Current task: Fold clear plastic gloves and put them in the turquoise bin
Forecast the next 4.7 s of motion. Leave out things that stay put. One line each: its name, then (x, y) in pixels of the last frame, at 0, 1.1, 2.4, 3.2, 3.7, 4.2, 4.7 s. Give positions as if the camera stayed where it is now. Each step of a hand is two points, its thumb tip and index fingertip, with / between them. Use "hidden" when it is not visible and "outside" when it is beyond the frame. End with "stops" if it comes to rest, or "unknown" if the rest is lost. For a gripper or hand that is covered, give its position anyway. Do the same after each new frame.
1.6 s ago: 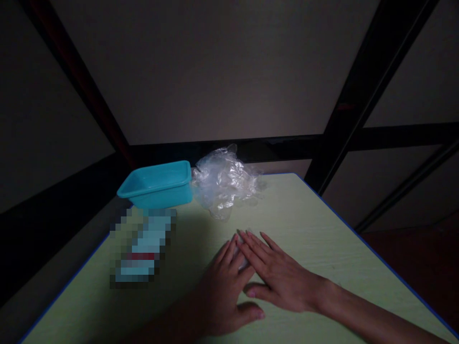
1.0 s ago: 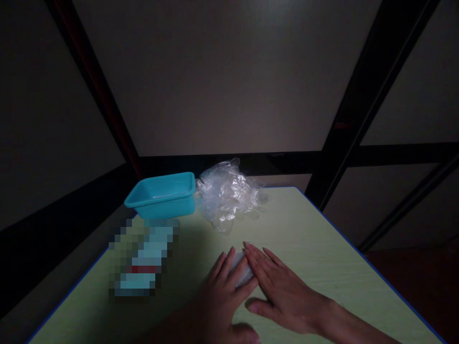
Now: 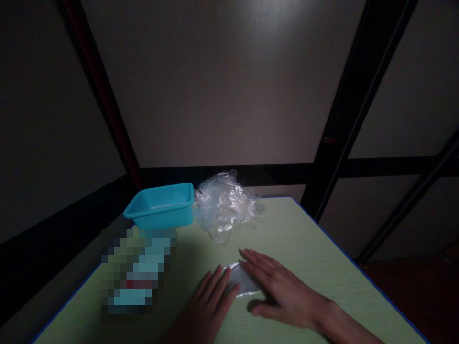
folded clear plastic glove: (243, 279) (241, 284) (231, 263) (213, 230) (209, 216) (196, 207) (167, 185)
left hand: (226, 318)/(239, 287) (229, 304)/(240, 261) (231, 264)/(234, 250) (184, 231)/(193, 221) (158, 221)/(176, 209) (161, 228)/(175, 221) (160, 229)/(175, 221)
right hand: (252, 320)/(240, 267) (260, 278)/(254, 285) (238, 248)/(237, 226) (217, 229)/(212, 221) (213, 217)/(211, 213) (203, 208)/(202, 207) (177, 186)/(171, 170)

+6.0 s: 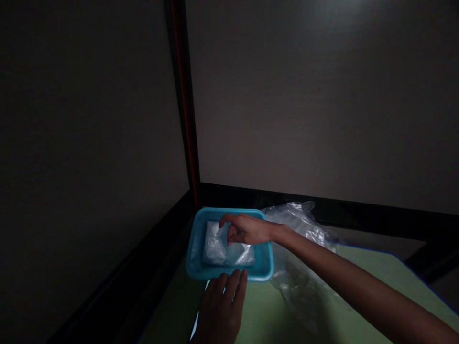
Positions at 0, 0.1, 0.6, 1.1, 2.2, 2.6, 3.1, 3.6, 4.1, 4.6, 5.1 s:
clear plastic glove: hidden hidden hidden hidden hidden (305, 289) (305, 289) (315, 305) (324, 337) outside outside
left hand: (237, 291)/(245, 274) (238, 291)/(245, 274) (237, 291)/(246, 275) (237, 291)/(245, 275) (235, 287)/(246, 266) (239, 285)/(245, 264) (236, 277)/(241, 254) (281, 331)/(296, 305) (268, 312)/(274, 281) outside outside
right hand: (234, 239)/(217, 233) (240, 243)/(217, 237) (248, 248)/(227, 245) (253, 246)/(231, 249) (254, 239)/(242, 243) (286, 245)/(269, 250) outside/(297, 339) outside outside outside outside

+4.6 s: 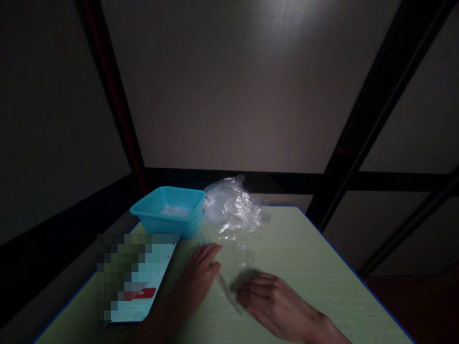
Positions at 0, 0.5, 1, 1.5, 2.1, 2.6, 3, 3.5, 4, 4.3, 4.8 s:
clear plastic glove: (240, 272) (256, 308) (250, 298) (251, 301) (248, 306) (246, 301) (247, 301) (246, 301) (247, 304) stops
left hand: (210, 265)/(220, 273) (240, 304)/(241, 312) (194, 255)/(201, 256) (215, 274)/(224, 274) (210, 269)/(221, 254) (213, 266)/(214, 267) (206, 253)/(201, 239) (224, 293)/(235, 277) (219, 279)/(220, 253) (208, 264)/(214, 249) (212, 264)/(220, 257)
right hand: (245, 308)/(237, 307) (251, 304)/(237, 289) (258, 289)/(251, 280) outside/(226, 299) outside/(218, 315) unknown

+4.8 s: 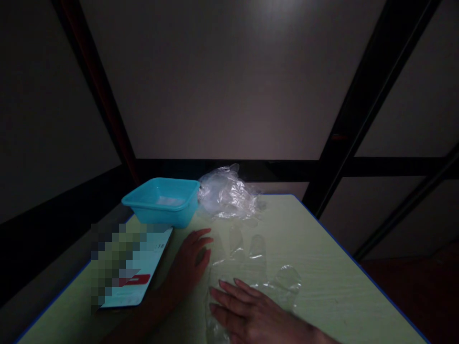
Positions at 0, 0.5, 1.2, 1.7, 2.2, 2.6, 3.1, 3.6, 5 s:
clear plastic glove: (244, 287) (242, 279) (239, 264) (244, 297) (244, 286) (235, 288) (231, 287) (239, 286) (236, 280)
left hand: (206, 251)/(214, 244) (202, 230)/(227, 248) (217, 254)/(209, 222) (212, 248)/(214, 234) (215, 250)/(216, 234) (209, 244)/(214, 221) (198, 234)/(198, 217) (211, 269)/(218, 256) (186, 256)/(191, 257)
right hand: outside/(204, 317) (261, 238)/(239, 234) (274, 227)/(274, 216) (285, 292)/(254, 257) (278, 284)/(253, 250) (276, 287)/(252, 256) (273, 277)/(255, 252) (270, 252)/(262, 243) (279, 247)/(267, 236)

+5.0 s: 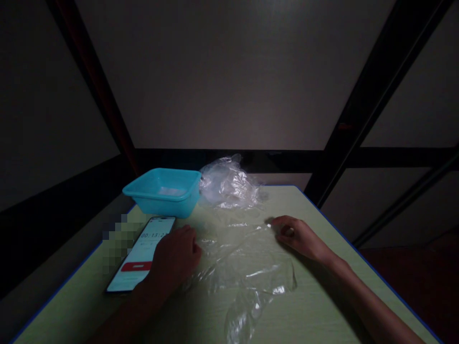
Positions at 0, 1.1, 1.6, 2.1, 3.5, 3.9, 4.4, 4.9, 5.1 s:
clear plastic glove: (239, 267) (241, 267) (240, 269) (239, 269) (240, 282) stops
left hand: (189, 243)/(194, 244) (225, 258)/(226, 235) (223, 258)/(225, 235) (222, 259)/(224, 238) (210, 243)/(215, 245) (213, 259)/(221, 248) (222, 265)/(231, 241) (219, 261)/(230, 238) (214, 251)/(223, 232)
right hand: (281, 236)/(269, 225) (243, 260)/(244, 230) (244, 261)/(246, 230) (243, 277)/(233, 243) (238, 293)/(228, 267) (240, 274)/(235, 257) (240, 278)/(232, 246) (252, 264)/(246, 241) (258, 254)/(254, 242)

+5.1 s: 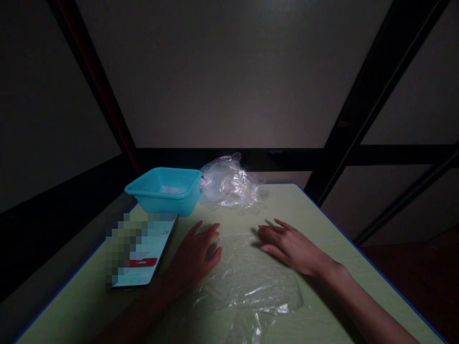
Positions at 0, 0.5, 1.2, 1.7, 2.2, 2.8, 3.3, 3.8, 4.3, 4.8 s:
clear plastic glove: (244, 276) (242, 262) (242, 261) (239, 258) (238, 257) (240, 251) (241, 252) (244, 254) (242, 252) (239, 252)
left hand: (215, 247)/(224, 229) (214, 245)/(219, 228) (232, 278)/(241, 245) (241, 333)/(243, 315) (234, 317)/(236, 330) (231, 262)/(233, 272) (230, 252)/(232, 259) (239, 242)/(243, 237) (242, 275)/(259, 275) (253, 331)/(269, 279)
right hand: (259, 250)/(255, 239) (262, 245)/(257, 226) unknown

